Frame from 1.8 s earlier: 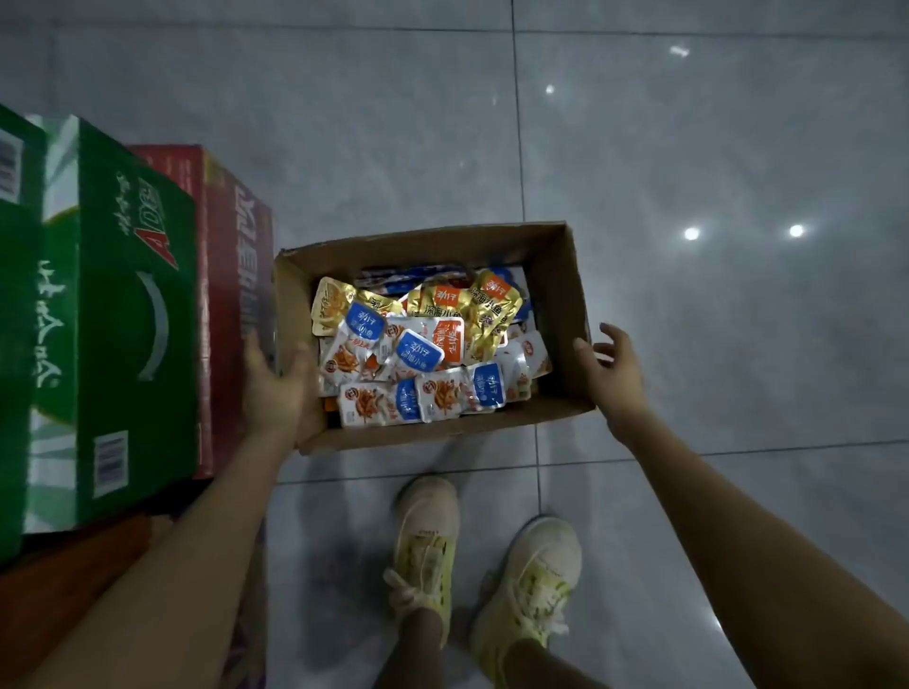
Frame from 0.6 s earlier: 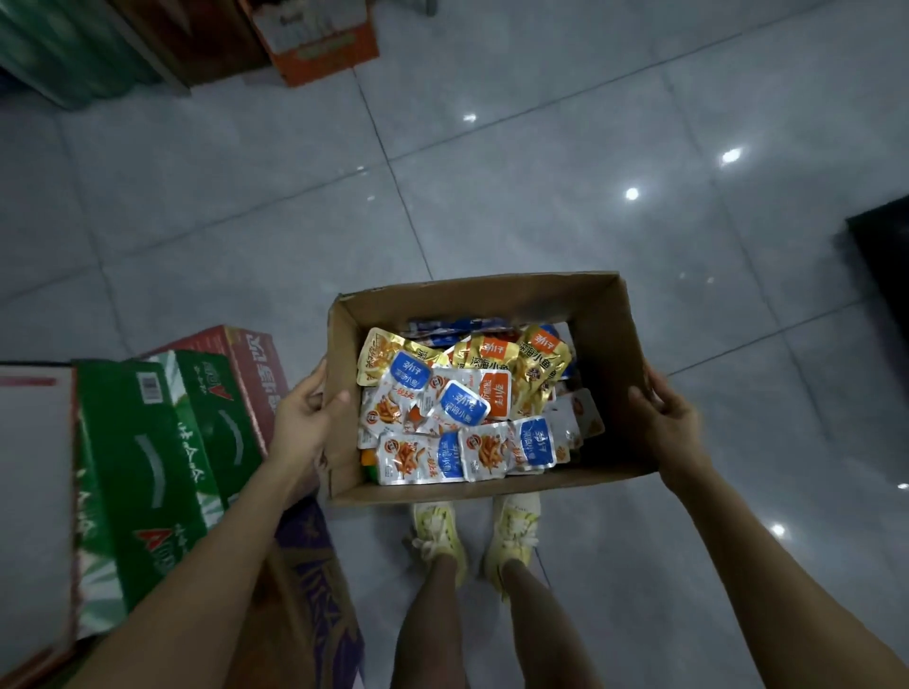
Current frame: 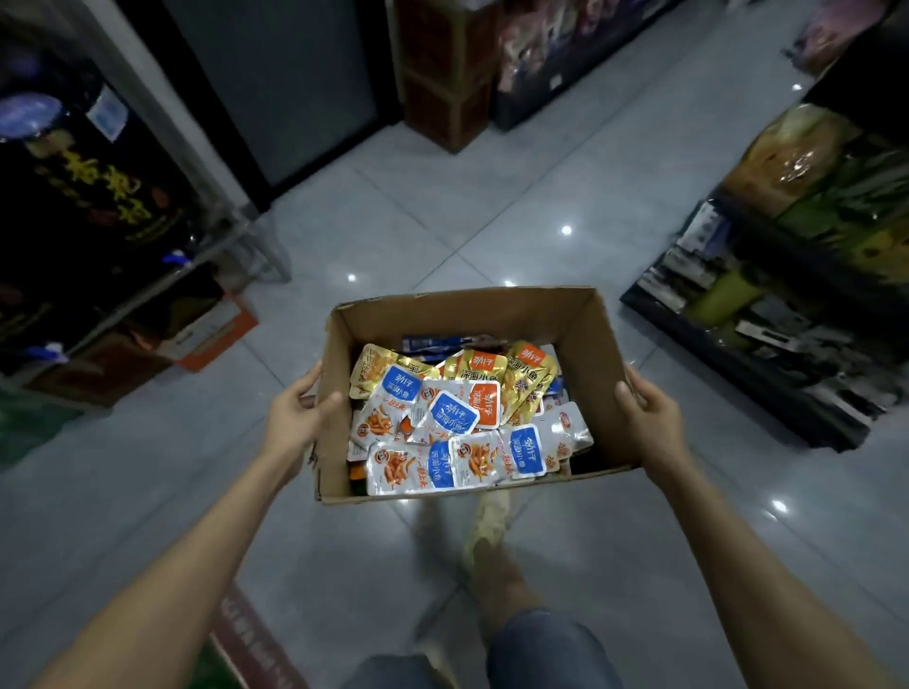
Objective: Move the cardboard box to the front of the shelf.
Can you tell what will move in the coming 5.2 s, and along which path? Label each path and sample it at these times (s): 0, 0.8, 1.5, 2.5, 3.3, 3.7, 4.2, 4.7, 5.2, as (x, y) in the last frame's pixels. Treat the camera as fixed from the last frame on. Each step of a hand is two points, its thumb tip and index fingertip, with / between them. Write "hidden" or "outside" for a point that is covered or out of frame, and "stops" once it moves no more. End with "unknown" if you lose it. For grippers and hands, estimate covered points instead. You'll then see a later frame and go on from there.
open cardboard box: (473, 395) (533, 53) outside outside outside outside outside outside outside
left hand: (343, 394)/(319, 358) (451, 2)/outside outside outside outside outside outside outside outside
right hand: (620, 384)/(623, 359) (645, 81)/(659, 80) outside outside outside outside outside outside outside

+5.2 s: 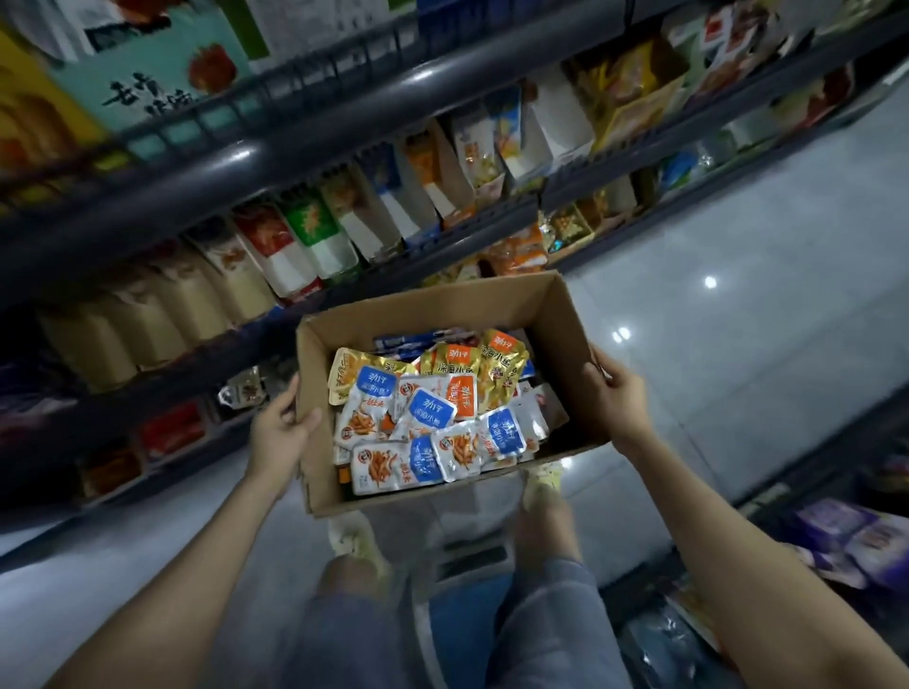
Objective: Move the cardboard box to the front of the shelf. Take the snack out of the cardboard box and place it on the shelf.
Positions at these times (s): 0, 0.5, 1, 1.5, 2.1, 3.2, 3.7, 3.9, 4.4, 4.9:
open cardboard box: (446, 392) (415, 429) (407, 431) (404, 438) (401, 441) (395, 435) stops
blue and silver snack packet: (480, 440) (480, 440) (480, 440) (480, 440) (480, 440) (409, 452) (351, 465) (331, 481) (326, 498) (325, 495)
blue and silver snack packet: (423, 416) (423, 416) (423, 416) (423, 416) (423, 416) (423, 416) (423, 416) (386, 448) (383, 434) (353, 486)
left hand: (322, 413)/(297, 376) (321, 467)/(298, 441) (341, 463)/(322, 443) (340, 469)/(321, 453) (336, 471)/(319, 454) (427, 448)/(414, 430) (348, 446)/(340, 444) (324, 463)/(312, 464) (329, 473)/(322, 472) (348, 476)/(340, 470)
right hand: (584, 365)/(577, 340) (514, 390)/(507, 371) (475, 397)/(471, 384) (472, 398)/(468, 385) (465, 403)/(461, 390) (450, 422)/(444, 416) (413, 439)/(416, 429) (390, 449)/(396, 433) (392, 429)/(391, 423) (358, 464)/(360, 457)

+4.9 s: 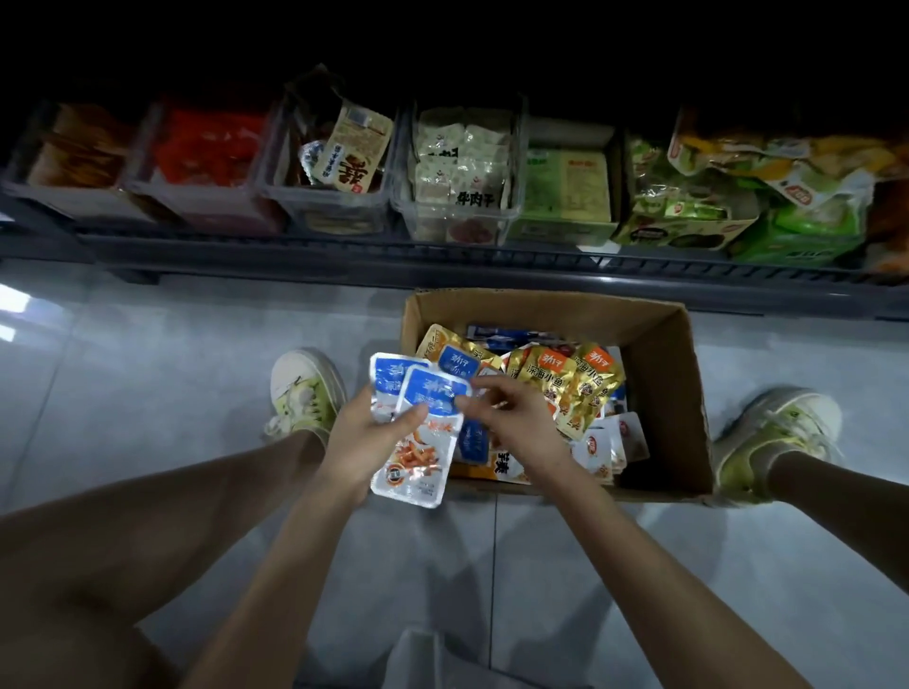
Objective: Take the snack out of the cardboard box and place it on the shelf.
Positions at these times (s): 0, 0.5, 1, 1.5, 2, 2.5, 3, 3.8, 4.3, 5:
blue and silver snack packet: (389, 398) (309, 365) (309, 377) (130, 121) hidden hidden hidden hidden hidden hidden
blue and silver snack packet: (422, 436) (362, 387) (379, 389) (378, 216) outside outside outside outside outside outside
blue and silver snack packet: (470, 442) (447, 435) (489, 404) (676, 186) outside outside outside outside outside outside
left hand: (428, 408)/(418, 389) (351, 359)/(335, 356) (371, 350)/(346, 340) (357, 133)/(301, 120) outside outside outside outside outside outside
right hand: (457, 400)/(464, 390) (468, 437)/(485, 446) (523, 424)/(530, 415) (735, 219)/(738, 168) outside outside outside outside outside unknown

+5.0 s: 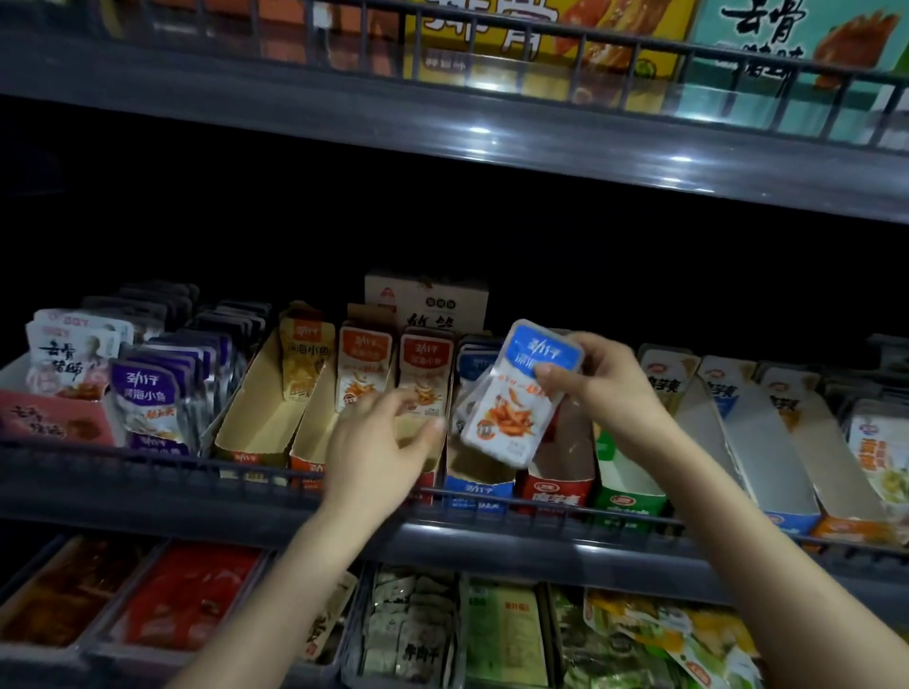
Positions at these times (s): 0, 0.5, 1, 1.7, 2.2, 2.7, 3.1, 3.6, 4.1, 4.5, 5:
blue and silver snack packet: (520, 393) (485, 428) (486, 427) (480, 404) stops
left hand: (440, 418)/(417, 389) (411, 460)/(371, 430) (465, 454)/(378, 406) (462, 458)/(372, 409) (451, 454)/(365, 404) outside outside outside outside outside outside
right hand: (532, 367)/(541, 361) (488, 409)/(494, 390) (490, 398)/(489, 367) (493, 394)/(503, 374) (513, 405)/(528, 370) outside outside outside outside outside outside

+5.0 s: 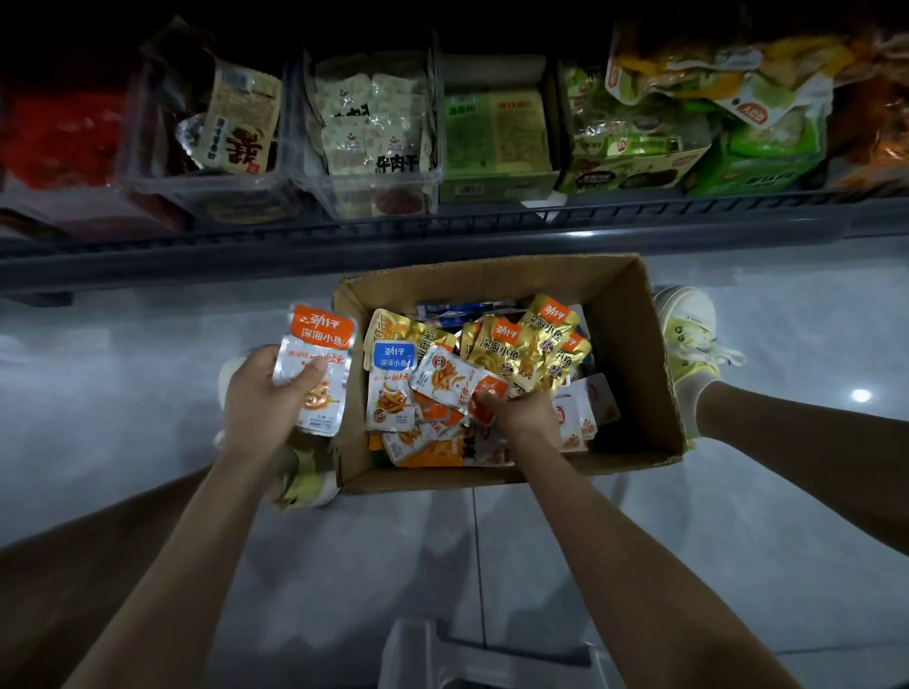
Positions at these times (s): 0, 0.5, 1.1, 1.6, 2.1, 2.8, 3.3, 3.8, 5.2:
orange and silver snack packet: (315, 369) (330, 392) (356, 418) (391, 427) (345, 381) (341, 383) (330, 377) hidden hidden
orange and silver snack packet: (459, 382) (513, 394) (500, 434) (403, 498) (375, 432) (379, 416) (368, 416) (254, 422) hidden
gold snack packets: (498, 349) (498, 349) (498, 349) (498, 349) (498, 349) (477, 359) (495, 377) (355, 481) hidden
left hand: (324, 355)/(313, 352) (340, 376)/(330, 363) (366, 403)/(363, 387) (414, 435)/(423, 431) (368, 393)/(363, 384) (367, 384)/(366, 375) (353, 379)/(350, 373) (293, 373)/(318, 359) unknown
right hand: (481, 389)/(511, 404) (544, 401)/(549, 393) (545, 408)/(537, 406) (437, 427)/(433, 420) (513, 395)/(536, 365) (486, 367)/(499, 367) (505, 379)/(519, 372) (394, 410)/(422, 399) unknown

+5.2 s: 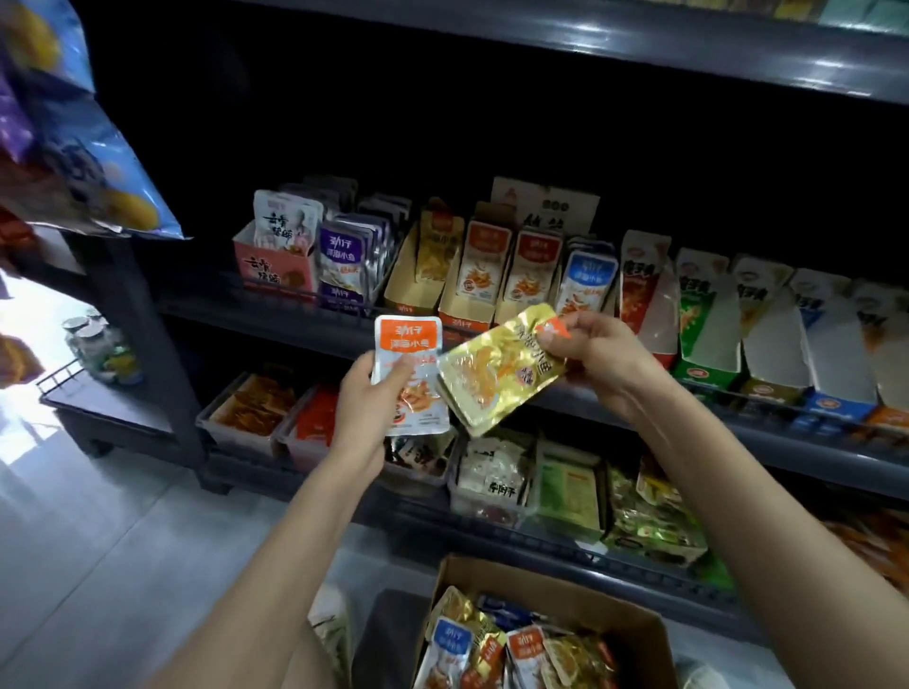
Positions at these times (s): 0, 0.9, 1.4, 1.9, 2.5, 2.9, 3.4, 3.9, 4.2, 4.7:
orange and silver snack packet: (411, 375) (354, 312) (359, 313) (368, 308) (377, 307) (401, 302) (510, 325) (507, 260) (496, 255) (478, 277)
gold snack packets: (501, 369) (420, 256) (421, 274) (432, 255) (434, 253) stops
left hand: (409, 353)/(411, 352) (348, 293)/(350, 293) (354, 294)/(357, 293) (365, 288)/(368, 290) (372, 286)/(375, 287) (400, 282)/(401, 278) (519, 306)/(523, 298) (454, 262)/(445, 269) (453, 292)/(427, 276) (464, 305)/(438, 285)
right hand: (533, 337)/(544, 335) (435, 224)/(435, 203) (424, 253)/(429, 230) (438, 236)/(443, 225) (453, 233)/(447, 203) (443, 230)/(444, 222) (531, 303)/(530, 293) (534, 243)/(539, 228) (521, 231)/(523, 243) (488, 253)/(492, 242)

